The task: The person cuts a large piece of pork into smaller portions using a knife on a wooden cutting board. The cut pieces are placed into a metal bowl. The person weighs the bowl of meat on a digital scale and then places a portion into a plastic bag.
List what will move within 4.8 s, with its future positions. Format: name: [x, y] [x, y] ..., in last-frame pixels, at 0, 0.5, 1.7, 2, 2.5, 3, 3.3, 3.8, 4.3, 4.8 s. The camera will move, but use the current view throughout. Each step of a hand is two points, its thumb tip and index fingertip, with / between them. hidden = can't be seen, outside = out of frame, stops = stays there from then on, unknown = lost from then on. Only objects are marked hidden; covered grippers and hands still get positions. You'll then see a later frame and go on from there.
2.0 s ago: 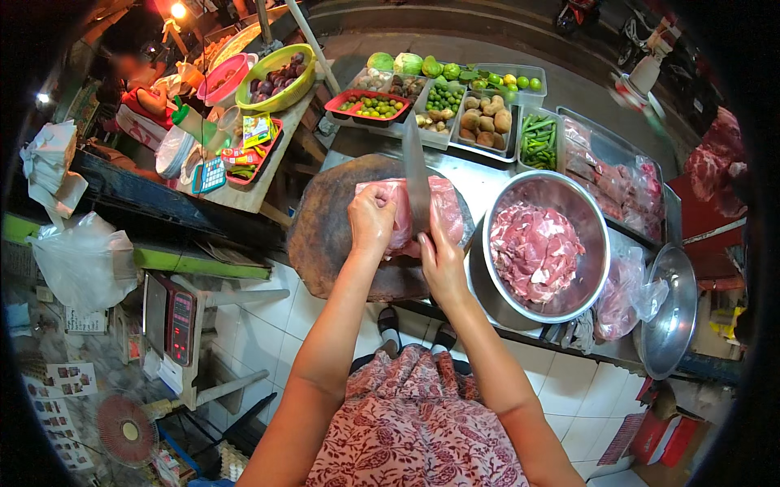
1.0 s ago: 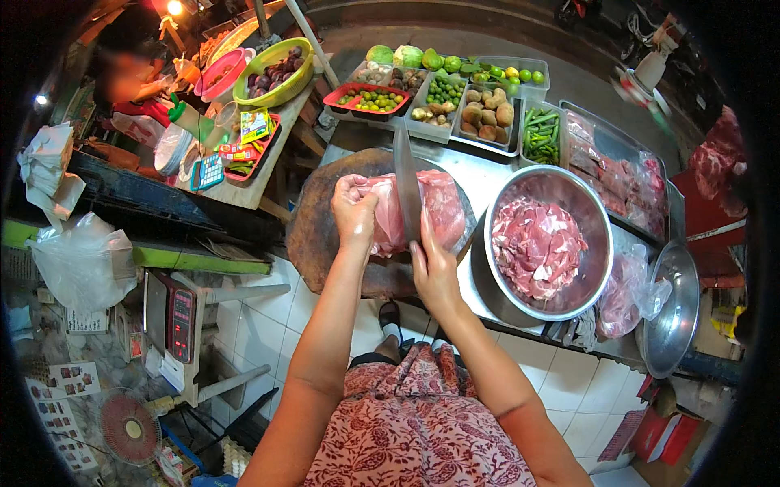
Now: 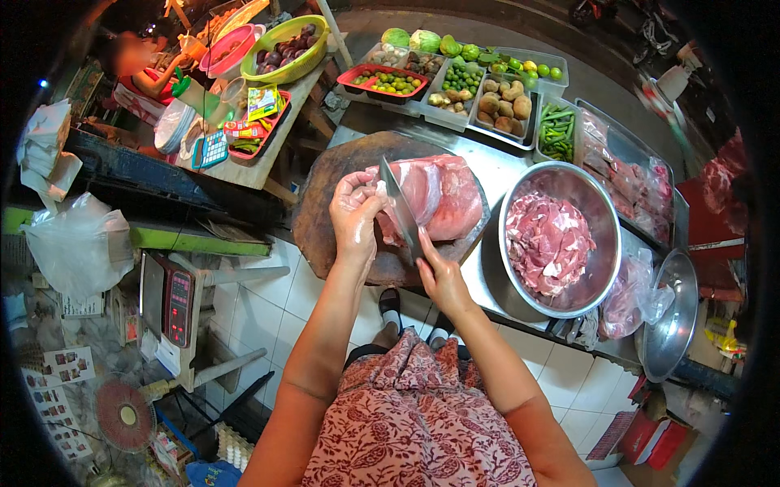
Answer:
large kitchen knife: [403, 217] [390, 203] [439, 258] [467, 211] [438, 144] [435, 182] [442, 222] [446, 184] [427, 227] [425, 167]
thin pork slice: [385, 213] [378, 217] [431, 198] [585, 230] [574, 231] stops
left hand: [382, 189]/[368, 174] [367, 207]/[353, 186] [447, 194]/[439, 142] [536, 227]/[539, 184] [440, 174]/[391, 147] [440, 178]/[393, 148] [428, 176]/[395, 146] [417, 181]/[407, 166] [406, 182]/[394, 167] [398, 182]/[387, 169]
right hand: [420, 261]/[423, 225] [418, 249]/[413, 212] [450, 293]/[455, 258] [473, 296]/[479, 269] [447, 196]/[456, 161] [453, 235]/[455, 200] [456, 270]/[461, 234] [457, 239]/[468, 203] [440, 276]/[447, 241] [437, 210]/[447, 173]

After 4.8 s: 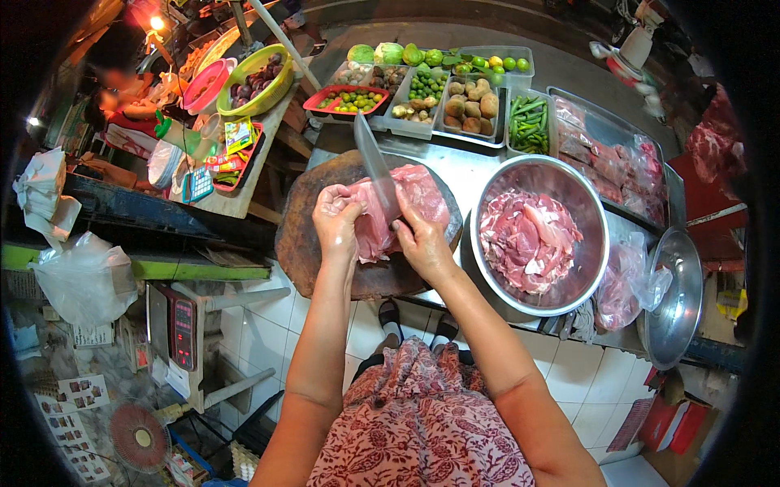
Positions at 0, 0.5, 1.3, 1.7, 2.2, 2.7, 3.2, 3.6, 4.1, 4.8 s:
large kitchen knife: [380, 183] [394, 251] [378, 200] [368, 287] [393, 242] [366, 164] [367, 203] [380, 254] [369, 184] [381, 255]
large chunk of pork: [400, 211] [393, 207] [395, 206] [384, 210] [384, 210] [385, 211] [395, 207] [390, 206] [401, 206] [391, 204]
thin pork slice: hidden [345, 209] [349, 212] [341, 211] [492, 212] hidden hidden hidden hidden hidden
left hand: [359, 200]/[348, 188] [324, 208]/[312, 195] [335, 217]/[322, 201] [322, 212]/[308, 187] [491, 209]/[493, 182] [352, 200]/[345, 190] [358, 195]/[350, 192] [345, 197]/[339, 195] [350, 196]/[346, 194] [327, 207]/[323, 206]
right hand: [398, 222]/[403, 186] [420, 300]/[420, 267] [404, 247]/[403, 210] [401, 323]/[388, 292] [422, 300]/[419, 287] [380, 206]/[384, 169] [391, 248]/[386, 212] [404, 294]/[398, 260] [388, 228]/[389, 192] [407, 291]/[401, 262]

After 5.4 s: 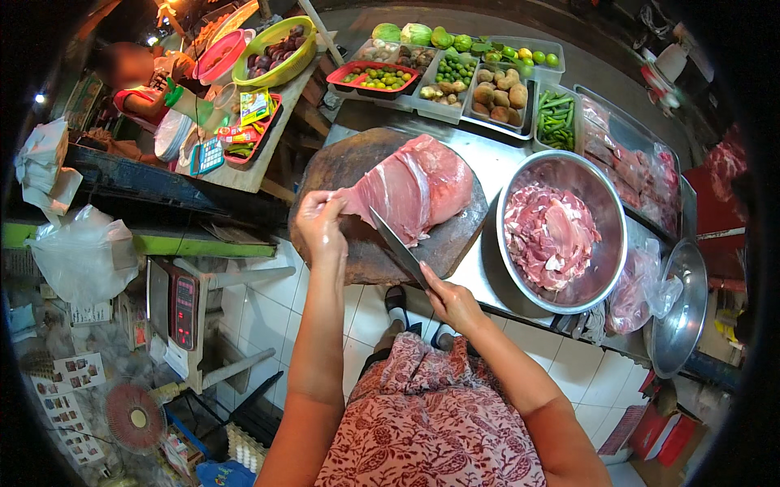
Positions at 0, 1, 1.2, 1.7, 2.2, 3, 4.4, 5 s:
large kitchen knife: [401, 252] [375, 202] [384, 229] [383, 240] [394, 227] [469, 248] [446, 144] [431, 128]
thin pork slice: [355, 201] [354, 213] [355, 223] [334, 225] [333, 235] [356, 260] hidden hidden
left hand: [339, 196]/[334, 193] [333, 217]/[324, 216] [336, 224]/[327, 224] [310, 226]/[301, 226] [341, 252]/[342, 241] [365, 259]/[364, 242] [400, 163]/[362, 142] [427, 163]/[378, 122]
right hand: [428, 293]/[423, 260] [401, 247]/[394, 210] [415, 275]/[407, 239] [419, 284]/[407, 249] [424, 276]/[415, 241] [477, 301]/[489, 270] [454, 190]/[464, 155] [433, 172]/[448, 135]

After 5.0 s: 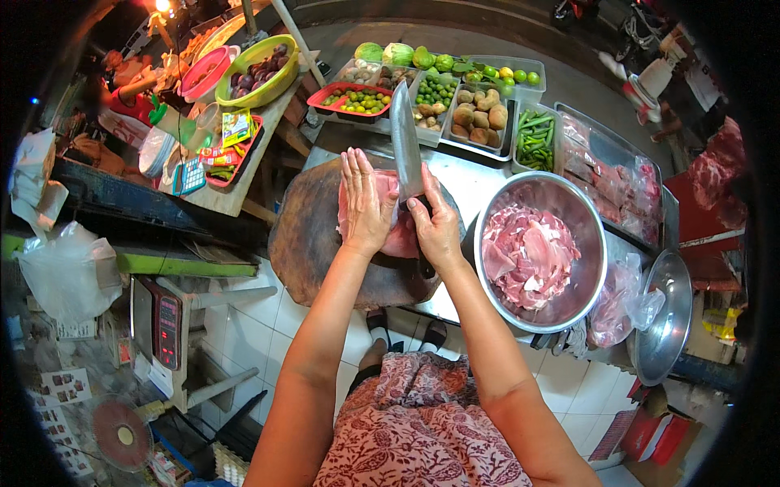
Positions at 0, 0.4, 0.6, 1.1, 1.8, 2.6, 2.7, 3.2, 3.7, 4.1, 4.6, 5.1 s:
large kitchen knife: [408, 156] [401, 161] [398, 167] [398, 201] [418, 214] [395, 273] [405, 251] [369, 255] [369, 238] [410, 166] [381, 155] [379, 189]
thin pork slice: hidden hidden hidden hidden hidden [353, 202] [354, 208] [348, 217] [512, 213] [537, 249] stops
left hand: [404, 192]/[355, 149] [405, 190]/[361, 153] [401, 188]/[361, 154] [398, 187]/[359, 153] [377, 190]/[372, 182] [350, 191]/[338, 174] [349, 196]/[338, 178] [346, 191]/[330, 172] [524, 210]/[530, 182] [371, 185]/[334, 157] [380, 182]/[344, 159] [363, 196]/[354, 184]
right hand: [410, 200]/[425, 162] [411, 214]/[422, 175] [410, 222]/[417, 185] [412, 256]/[418, 219] [427, 274]/[438, 237] [414, 316]/[419, 282] [417, 303]/[425, 267] [383, 286]/[379, 250] [398, 304]/[391, 285] [413, 220]/[428, 181] [389, 215]/[398, 177] [392, 244]/[400, 202]

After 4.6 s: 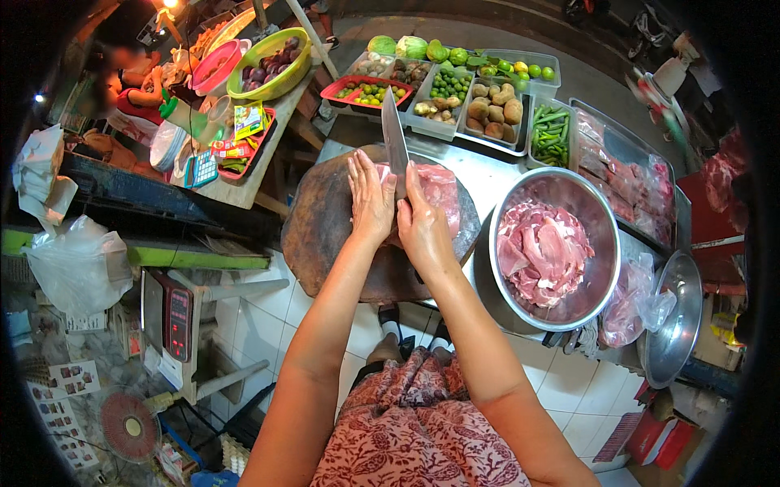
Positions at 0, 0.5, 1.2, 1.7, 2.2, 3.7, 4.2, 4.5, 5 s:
large kitchen knife: [396, 149] [394, 183] [435, 208] [488, 276] [535, 297] [484, 228] [433, 205] [428, 193] [396, 140]
large chunk of pork: [414, 201] [415, 203] [408, 206] [407, 204] [407, 204] [380, 190] [365, 187] [374, 189] [358, 188]
small pork trimming: hidden hidden [356, 186] [297, 200] [567, 239] hidden hidden hidden hidden
left hand: [395, 176]/[358, 152] [378, 189]/[369, 178] [367, 186]/[360, 175] [296, 203]/[290, 198] [560, 237]/[567, 221] [357, 161]/[349, 136] [333, 164]/[330, 148] [343, 173]/[340, 155] [317, 187]/[313, 169]
right hand: [405, 208]/[414, 171] [407, 238]/[415, 196] [443, 265]/[456, 228] [487, 316]/[501, 286] [516, 345]/[543, 324] [480, 285]/[499, 255] [434, 260]/[451, 230] [429, 236]/[444, 209] [396, 175]/[404, 155]

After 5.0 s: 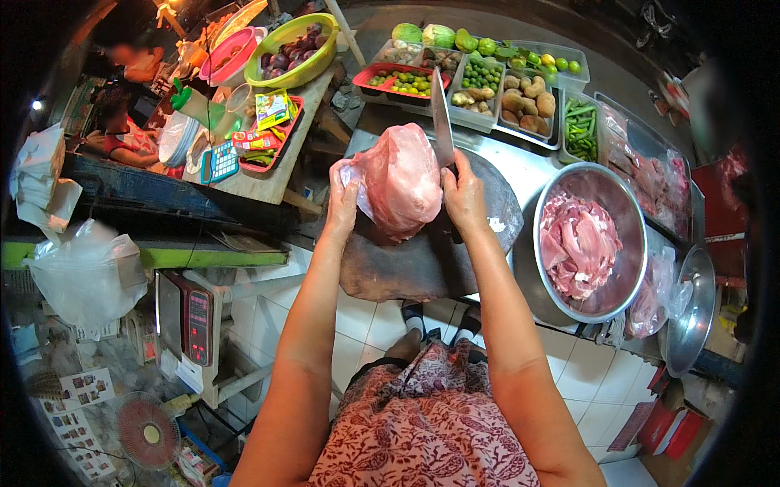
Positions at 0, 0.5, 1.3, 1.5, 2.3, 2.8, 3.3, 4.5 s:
large kitchen knife: [442, 131] [393, 138] [463, 202] [472, 213] [454, 212] [440, 222] [446, 218] [450, 220]
large chunk of pork: [400, 180] [359, 213] [410, 161] [422, 154] [423, 225] [418, 236] [417, 233] [412, 231]
left hand: [356, 180]/[349, 160] [290, 233]/[314, 213] [395, 121]/[369, 125] [410, 112]/[398, 106] [403, 186]/[388, 177] [401, 193]/[386, 180] [408, 187]/[390, 174] [404, 185]/[387, 170]
right hand: [444, 168]/[451, 148] [410, 190]/[412, 163] [469, 253]/[478, 225] [476, 264]/[486, 238] [470, 275]/[473, 243] [464, 293]/[462, 253] [468, 291]/[459, 238] [461, 288]/[460, 237]

